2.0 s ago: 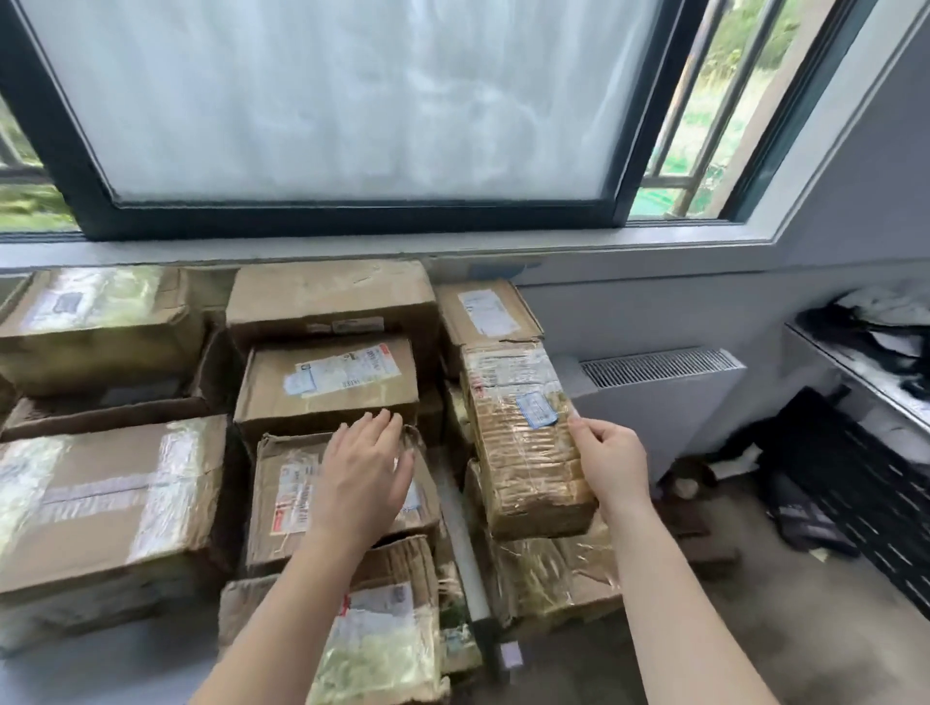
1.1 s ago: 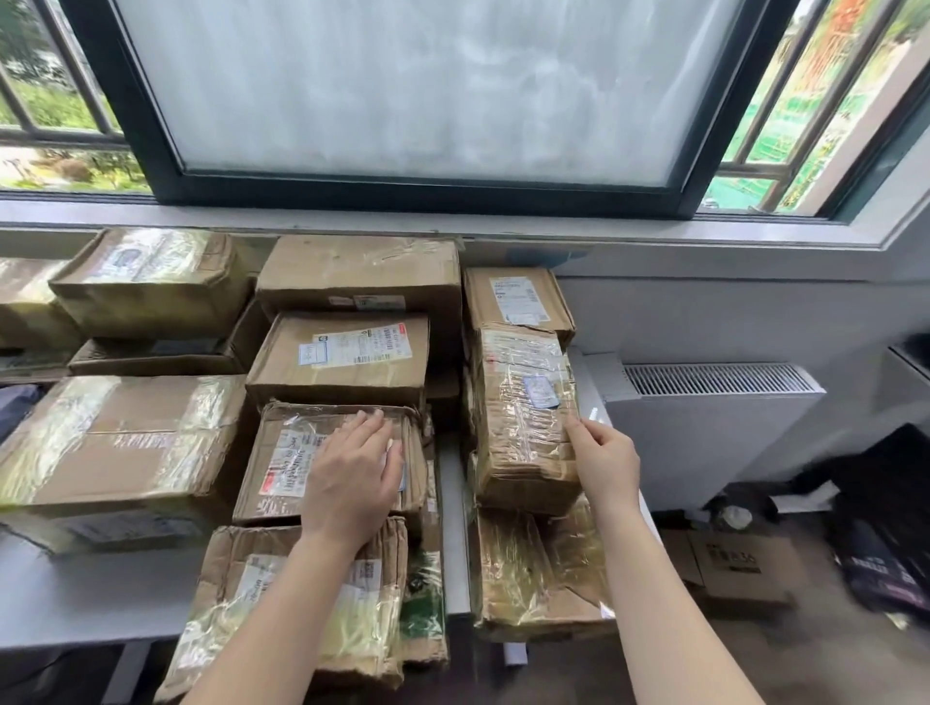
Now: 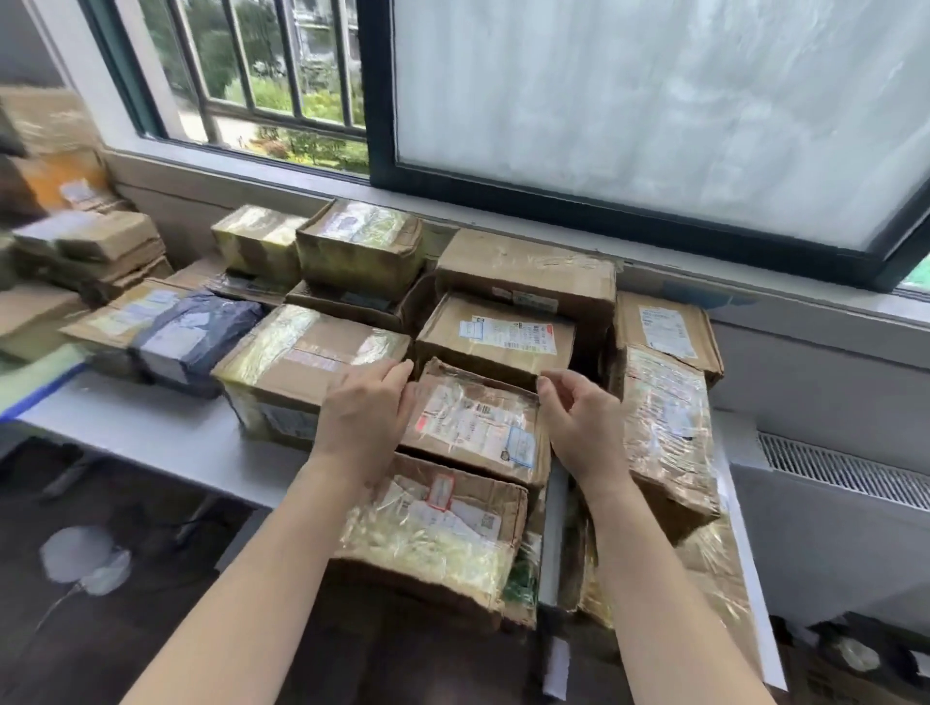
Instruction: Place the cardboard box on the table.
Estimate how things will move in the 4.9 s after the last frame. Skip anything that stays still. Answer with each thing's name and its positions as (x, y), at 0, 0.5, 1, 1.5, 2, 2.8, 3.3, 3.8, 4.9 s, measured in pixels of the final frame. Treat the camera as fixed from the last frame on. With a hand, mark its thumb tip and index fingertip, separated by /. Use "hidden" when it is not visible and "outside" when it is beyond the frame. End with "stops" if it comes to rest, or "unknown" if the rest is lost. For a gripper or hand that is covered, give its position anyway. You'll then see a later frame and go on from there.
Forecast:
small cardboard box with white label and red-framed sticker: (44, 119) (44, 119) (44, 119) (44, 119) (44, 119) (17, 119) (42, 142) (88, 198) (120, 183)
left hand: (408, 384)/(405, 377) (71, 365)/(86, 369) outside outside outside outside outside outside outside
right hand: (541, 382)/(541, 372) (205, 340)/(218, 333) (51, 290)/(68, 293) (34, 190)/(49, 188) outside/(8, 118) outside/(2, 84) outside/(14, 80) (52, 159)/(80, 162) (74, 165)/(108, 171)

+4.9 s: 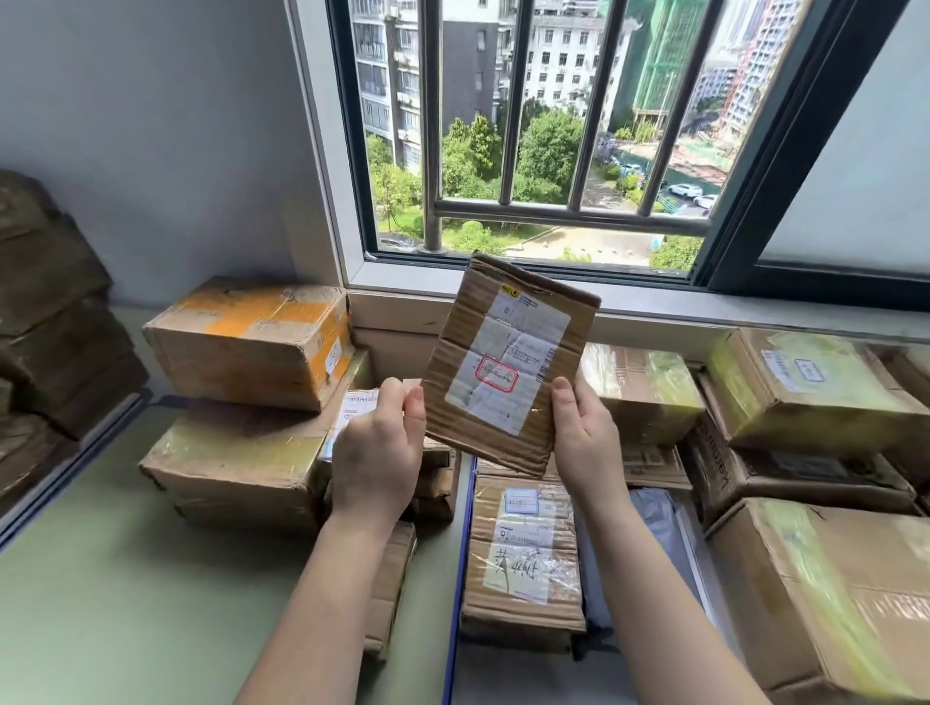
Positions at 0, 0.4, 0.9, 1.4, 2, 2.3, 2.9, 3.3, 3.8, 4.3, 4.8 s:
small cardboard box with white label and red-framed sticker: (509, 363) (503, 352) (539, 364) (630, 408) (710, 468) (743, 502) (752, 493) (748, 490) (738, 461) (751, 461) (810, 466)
left hand: (417, 388)/(407, 413) (455, 404)/(437, 415) (514, 411)/(496, 423) (611, 468)/(594, 477) (653, 535)/(635, 538) (669, 537)/(646, 533) (676, 546)/(638, 526) (676, 549)/(640, 532) (670, 547)/(636, 530) (667, 553)/(639, 530) (546, 482)/(523, 459)
right hand: (556, 377)/(548, 363) (569, 369)/(573, 354) (613, 407)/(630, 356) (758, 443)/(734, 433) (884, 521)/(860, 510) outside/(928, 521) outside outside outside outside (722, 427)/(715, 404)

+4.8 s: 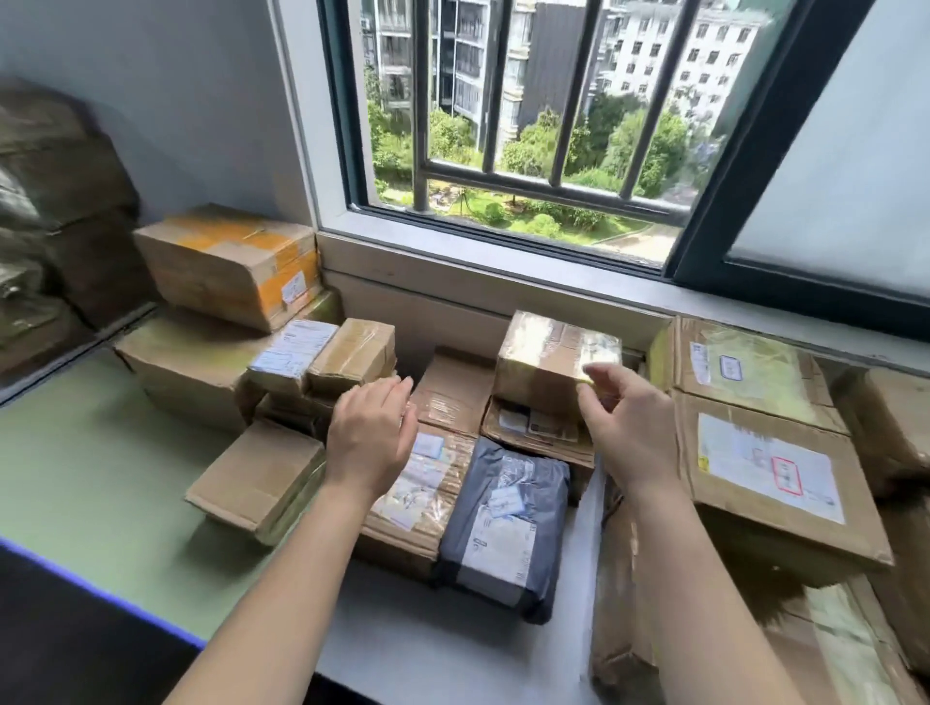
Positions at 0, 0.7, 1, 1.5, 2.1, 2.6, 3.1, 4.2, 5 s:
cardboard box with orange tape: (232, 265) (232, 265) (250, 272) (239, 245) (293, 238) (348, 302) (377, 269) (522, 296) (802, 362)
left hand: (410, 412)/(406, 394) (167, 326)/(178, 323) (142, 329)/(159, 330) (131, 311)/(112, 286) (145, 273)/(132, 256) (191, 241)/(200, 244) (270, 293)/(272, 313) (399, 316)/(420, 309) (547, 498)/(541, 494)
right hand: (581, 389)/(584, 369) (250, 286)/(267, 279) (225, 270)/(255, 246) (244, 230)/(266, 226) (286, 222)/(323, 170) (361, 271)/(381, 260) (396, 308)/(405, 323) (569, 354)/(560, 352) outside/(884, 422)

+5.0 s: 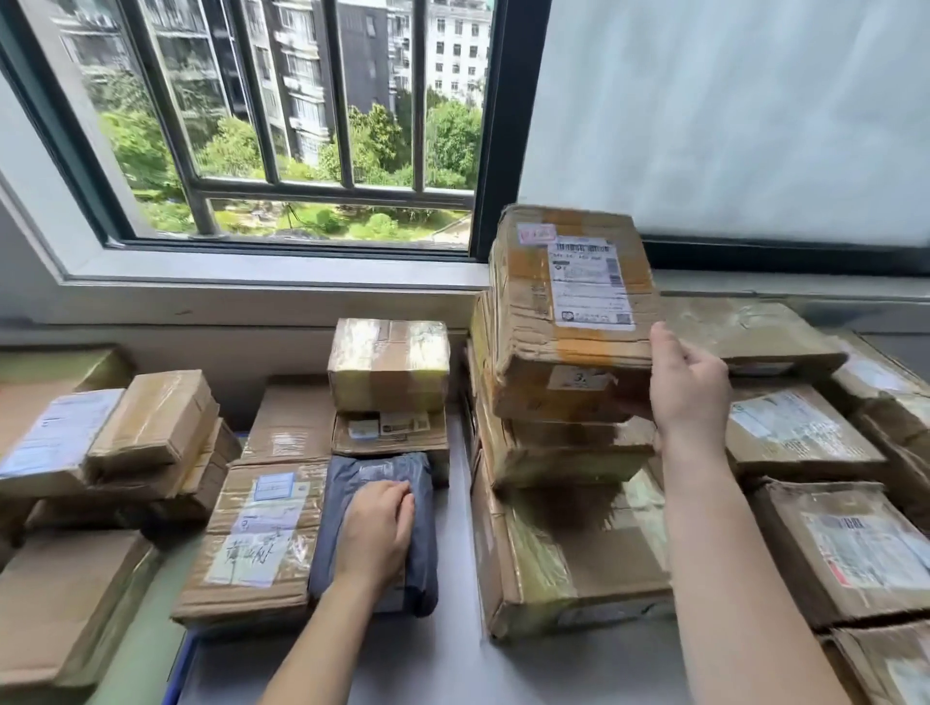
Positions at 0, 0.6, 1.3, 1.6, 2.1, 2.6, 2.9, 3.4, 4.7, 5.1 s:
cardboard box with orange tape: (571, 310) (566, 303) (577, 293) (576, 283) (565, 278) (561, 282) (564, 281) stops
large cardboard box with yellow-green tape and red print: (44, 392) (44, 392) (44, 392) (44, 392) (44, 392) (44, 392) (44, 392) (44, 392) (44, 392) outside
left hand: (410, 495)/(408, 492) (408, 500)/(408, 494) (409, 501)/(408, 495) (409, 501)/(407, 495) (408, 501)/(408, 495) (406, 502)/(408, 492) (409, 500)/(409, 492) (380, 498)/(382, 489) outside outside
right hand: (666, 319)/(629, 343) (660, 297)/(640, 345) (582, 302)/(610, 326) (629, 299)/(636, 298) (641, 275)/(634, 280) (656, 276)/(648, 275) (659, 288)/(654, 299) (571, 356)/(572, 344) outside outside

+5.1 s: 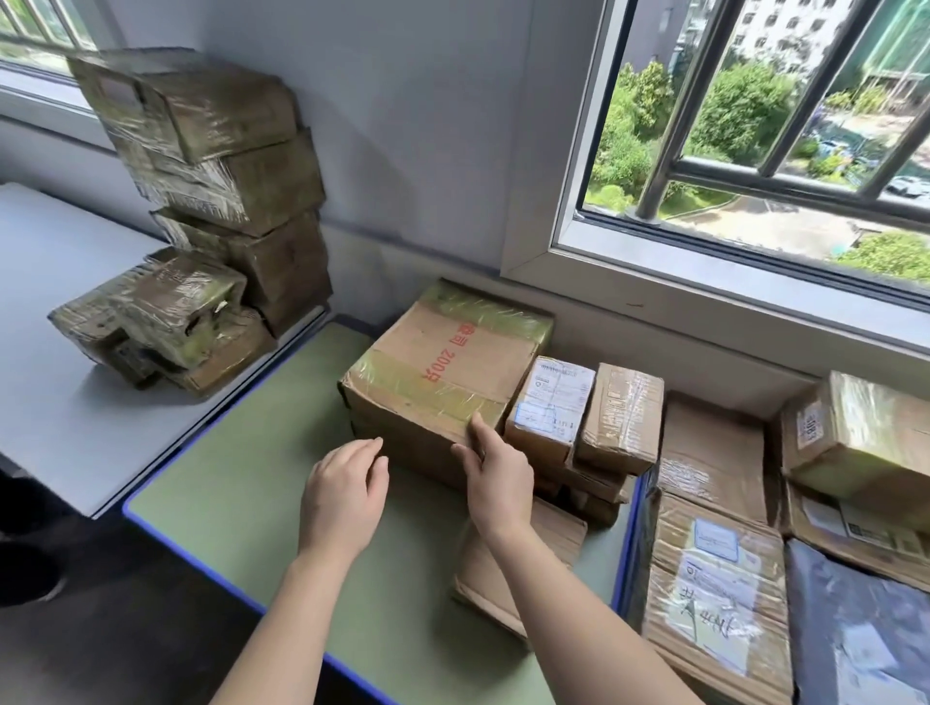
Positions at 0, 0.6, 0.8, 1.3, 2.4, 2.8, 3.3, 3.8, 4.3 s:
large cardboard box with yellow-green tape and red print: (443, 375) (393, 399) (384, 414) (387, 354) (465, 360) (428, 271) (512, 256) (782, 350) outside
left hand: (380, 459)/(377, 450) (310, 470)/(298, 446) (304, 468)/(266, 436) (330, 413)/(252, 371) (330, 374)/(303, 430) (279, 312)/(269, 386) (371, 299)/(359, 349) (590, 369)/(555, 444) unknown
right hand: (458, 444)/(474, 412) (453, 408)/(458, 397) (461, 400)/(464, 390) (499, 330)/(532, 270) (641, 186)/(629, 212) (558, 297)/(537, 304) (657, 313)/(642, 370) outside unknown

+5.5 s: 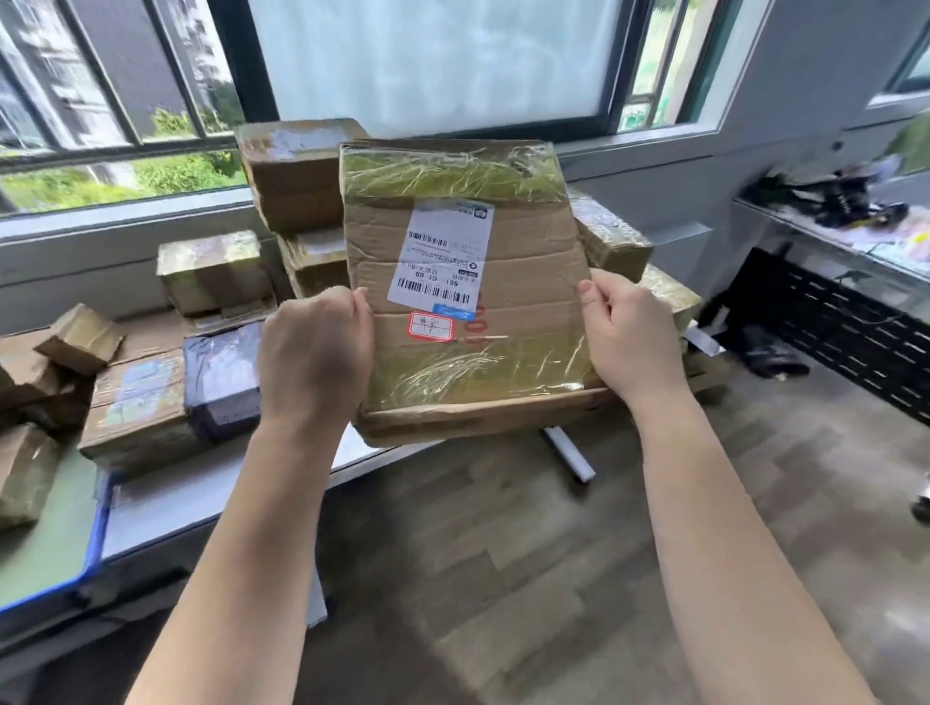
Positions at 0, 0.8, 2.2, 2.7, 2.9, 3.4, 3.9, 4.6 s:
large cardboard box with yellow-green tape and red print: (472, 288) (657, 153) (606, 166) (605, 162) (608, 159) (614, 145) (633, 112) (617, 84)
left hand: (357, 285)/(342, 327) (592, 143)/(571, 174) (556, 180)/(549, 197) (545, 205)/(545, 216) (546, 205)/(545, 216) (585, 117)/(580, 144) (589, 97)/(582, 122) (588, 100)/(597, 125)
right hand: (588, 281)/(576, 310) (734, 142)/(730, 173) (656, 126)/(647, 141) (652, 134)/(647, 132) (660, 138)/(648, 134) (650, 129)/(646, 124) (675, 102)/(678, 92) (650, 111)/(643, 122)

